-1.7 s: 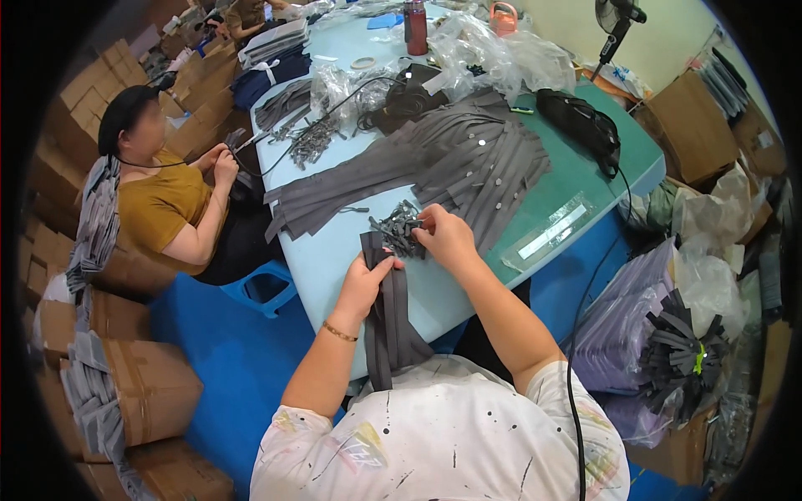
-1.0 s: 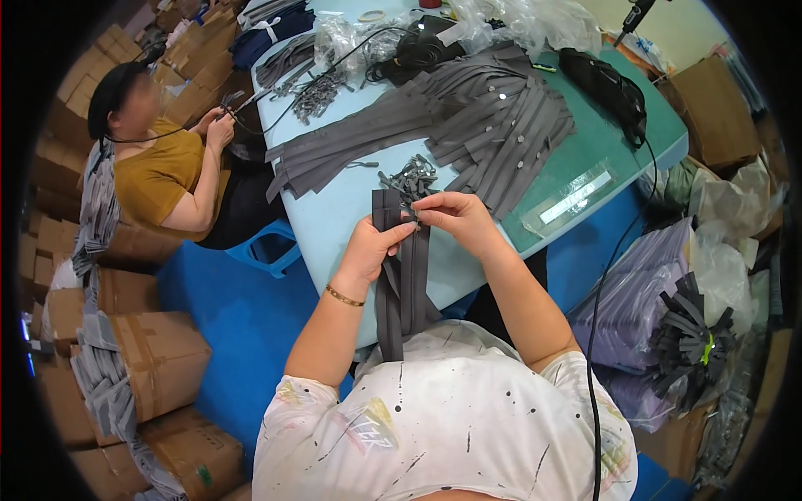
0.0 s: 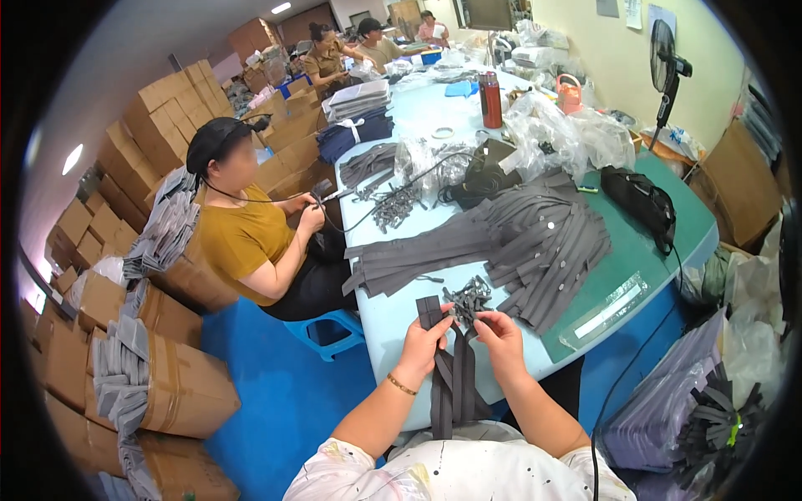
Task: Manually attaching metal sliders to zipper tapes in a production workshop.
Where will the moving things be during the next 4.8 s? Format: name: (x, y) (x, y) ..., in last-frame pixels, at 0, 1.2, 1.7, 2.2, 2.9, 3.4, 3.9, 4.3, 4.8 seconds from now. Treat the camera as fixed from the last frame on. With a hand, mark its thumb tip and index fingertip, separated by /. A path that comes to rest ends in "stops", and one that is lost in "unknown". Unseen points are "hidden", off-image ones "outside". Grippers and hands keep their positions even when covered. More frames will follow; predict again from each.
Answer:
grey zipper tape: (465, 373) (465, 386) (466, 388) (468, 386) (466, 388) (469, 384) (469, 387) (468, 384) (468, 392)
grey zipper tape: (444, 372) (445, 385) (445, 386) (445, 385) (446, 383) (447, 386) (449, 389) (449, 385) (445, 394)
grey zipper tape: (440, 378) (439, 387) (438, 388) (438, 388) (438, 386) (438, 390) (440, 392) (440, 387) (435, 398)
metal zipper slider: (474, 319) (465, 331) (469, 338) (473, 337) (474, 340) (475, 337) (475, 341) (476, 339) (476, 346)
left hand: (450, 319)/(451, 307) (460, 334)/(465, 322) (463, 340)/(470, 329) (466, 343)/(463, 339) (468, 345)/(466, 341) (473, 348)/(471, 348) (473, 352)/(472, 351) (475, 348)/(472, 351) (474, 354)/(473, 358)
right hand: (476, 324)/(477, 314) (470, 336)/(472, 335) (474, 342)/(476, 338) (478, 344)/(474, 331) (480, 347)/(474, 334) (481, 345)/(475, 331) (481, 347)/(476, 336) (480, 344)/(477, 334) (478, 350)/(478, 342)

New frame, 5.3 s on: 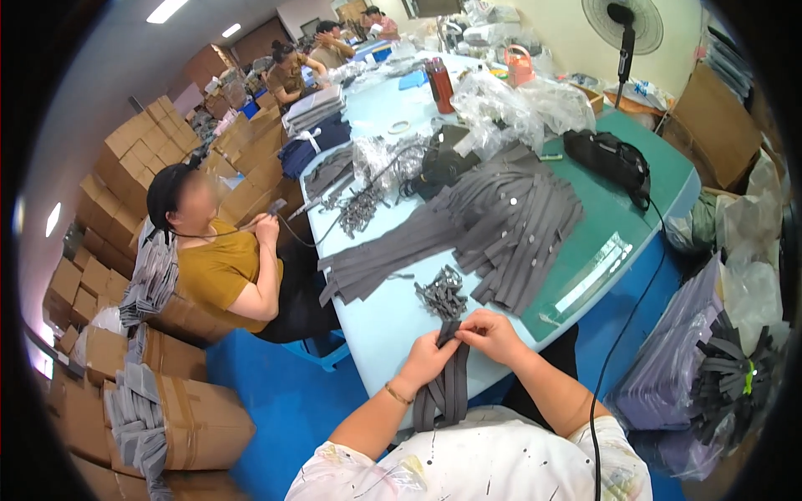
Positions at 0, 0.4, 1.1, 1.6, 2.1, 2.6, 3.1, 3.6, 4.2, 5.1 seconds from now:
grey zipper tape: (456, 380) (451, 374) (450, 373) (456, 354) (461, 347) hidden hidden hidden hidden hidden
grey zipper tape: (434, 388) (432, 380) (431, 375) (430, 386) (429, 389) (439, 364) (444, 369) (452, 361) (435, 363) (444, 360)
grey zipper tape: (425, 393) (424, 383) (424, 380) (424, 391) (423, 392) (426, 369) (424, 378) (425, 375) (423, 371) (422, 364)
left hand: (457, 341)/(458, 334) (455, 331)/(457, 333) (454, 334)/(451, 332) (465, 344)/(464, 334) (463, 343)/(464, 331) (439, 314)/(451, 311) (449, 323)/(454, 325) (452, 324)/(451, 318) (414, 309)/(422, 321) (415, 306)/(416, 302)
right hand: (460, 336)/(461, 332) (457, 330)/(456, 323) (457, 327)/(455, 322) (490, 297)/(484, 297) (482, 296)/(481, 305) (449, 303)/(447, 292) (464, 316)/(467, 314) (459, 321)/(456, 315) (454, 320)/(453, 310) (484, 256)/(479, 242)

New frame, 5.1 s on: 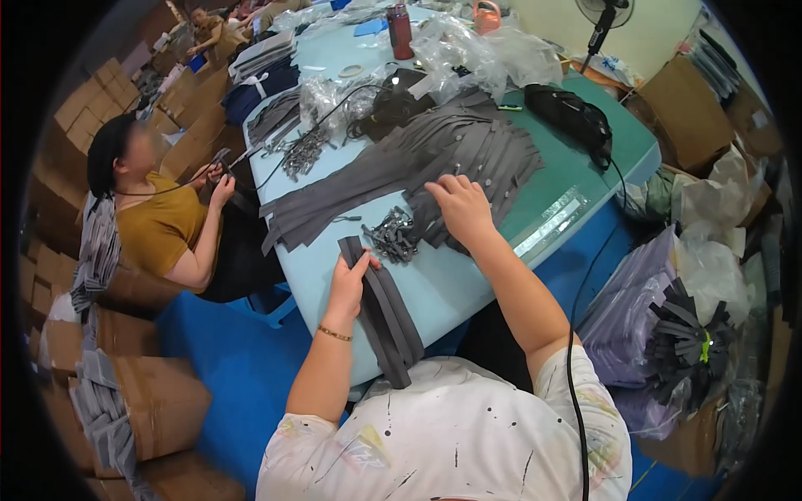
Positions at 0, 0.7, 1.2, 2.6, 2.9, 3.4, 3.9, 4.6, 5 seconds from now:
grey zipper tape: (397, 311) (396, 308) (396, 311) (401, 315) (400, 314) (400, 316) (401, 318) (415, 308) (414, 307)
metal zipper slider: hidden hidden (414, 244) (398, 252) (393, 251) (394, 253) (396, 259) (403, 248) (395, 249)
left hand: (366, 253)/(367, 249) (367, 250)/(367, 251) (360, 248)/(360, 247) (387, 264)/(390, 261) (391, 267)/(392, 263) (391, 268)/(395, 265) (392, 268)/(395, 267) (395, 265)/(394, 247) (388, 257)/(390, 242)
right hand: (440, 202)/(436, 188) (492, 136)/(505, 127) (420, 251)/(415, 241) (405, 250)/(397, 243) (400, 254)/(395, 247) (405, 257)/(399, 246) (406, 262)/(401, 254) (411, 262)/(411, 242) (406, 255)/(404, 249)

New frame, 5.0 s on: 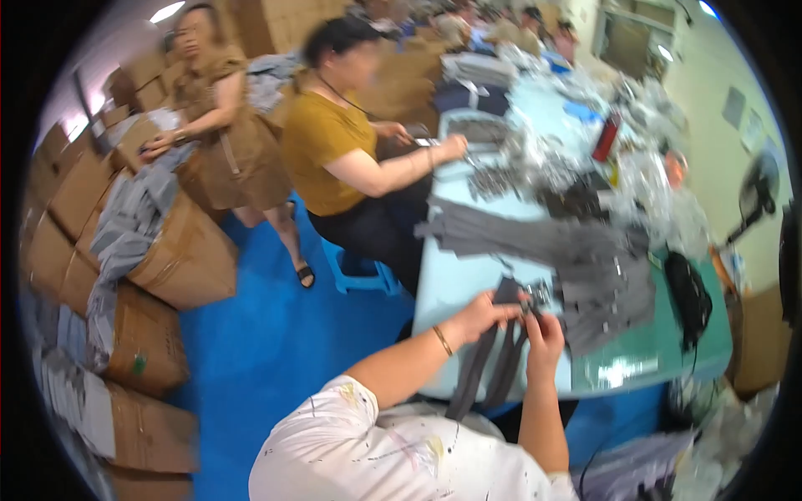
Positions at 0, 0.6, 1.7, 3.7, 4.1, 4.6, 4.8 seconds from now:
grey zipper tape: (476, 353) (476, 352) (470, 354) (478, 362) (479, 363) (474, 370) (473, 367)
metal zipper slider: (525, 308) (518, 314) (517, 326) (524, 325) stops
left hand: (519, 310)/(524, 300) (511, 314)/(519, 306) (511, 330)/(509, 326) (518, 335)/(516, 338) stops
right hand: (530, 318)/(531, 312) (522, 321)/(520, 324) (521, 333)/(518, 319) (527, 331)/(528, 327) (525, 332)/(525, 329) stops

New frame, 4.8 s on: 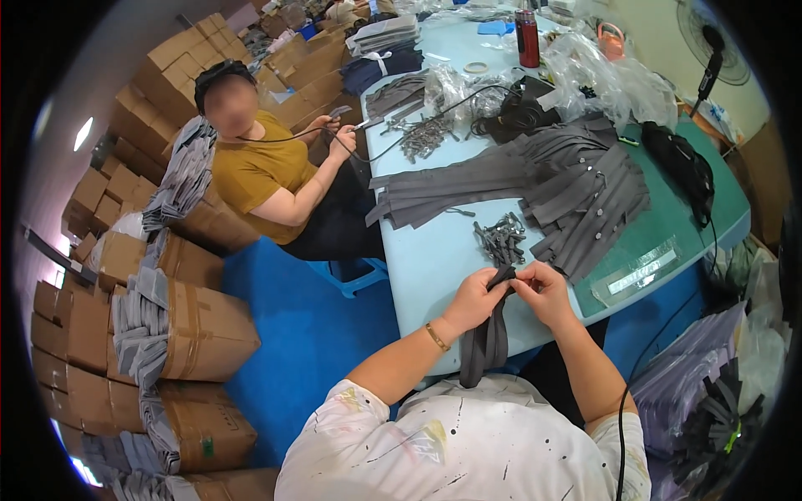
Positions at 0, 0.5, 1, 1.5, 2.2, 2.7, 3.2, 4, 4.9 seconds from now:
grey zipper tape: (496, 323) (500, 326) (506, 326) (507, 331) (534, 287) (587, 195) stops
grey zipper tape: (474, 332) (475, 333) (472, 325) (472, 328) (476, 330) (484, 319) (478, 333) (471, 318) (486, 317)
metal zipper slider: hidden hidden hidden hidden hidden hidden hidden (523, 232) (502, 252)
left hand: (506, 284)/(508, 284) (507, 285)/(510, 285) (507, 283)/(496, 268) (508, 286)/(504, 283) (518, 300)/(517, 296) (508, 275)/(518, 280) (503, 283)/(505, 275) (467, 246)/(477, 253) (493, 265)/(496, 260)
right hand: (514, 282)/(516, 280) (511, 283)/(515, 278) (512, 280)/(509, 274) (508, 283)/(507, 281) (548, 249)/(548, 261) (521, 253)/(520, 240) (512, 285)/(516, 265) (530, 238)/(528, 231) (512, 252)/(506, 247)

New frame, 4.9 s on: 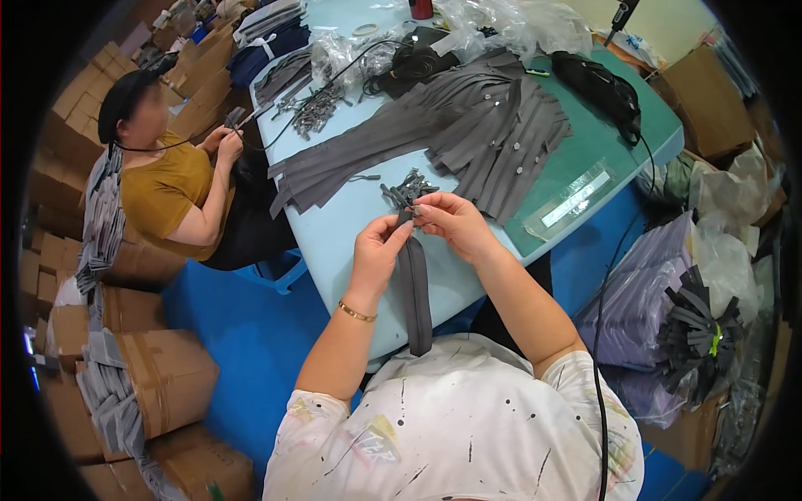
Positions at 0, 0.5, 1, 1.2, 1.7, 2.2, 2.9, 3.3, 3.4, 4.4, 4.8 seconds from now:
grey zipper tape: (415, 282) (413, 286) (411, 283) (411, 287) (418, 285) (416, 297) stops
metal zipper slider: (415, 209) (415, 215) (415, 206) (407, 215) (427, 212) (407, 219) (421, 223) (421, 228) (422, 228) (428, 229) (429, 227)
left hand: (408, 226)/(410, 219) (409, 232)/(410, 224) (405, 226)/(404, 222) (400, 229)/(391, 212) (385, 217)/(381, 197) (400, 223)/(401, 205) (412, 229)/(414, 214) (415, 235)/(416, 228) (416, 235)/(417, 227) (424, 240)/(431, 245) (423, 239)/(427, 249)
right hand: (425, 207)/(417, 203) (425, 212)/(417, 210) (422, 214)/(418, 196) (415, 227)/(408, 214) (428, 215)/(428, 205) (414, 224)/(415, 221) (428, 228)/(428, 210) (430, 234)/(422, 220) stops

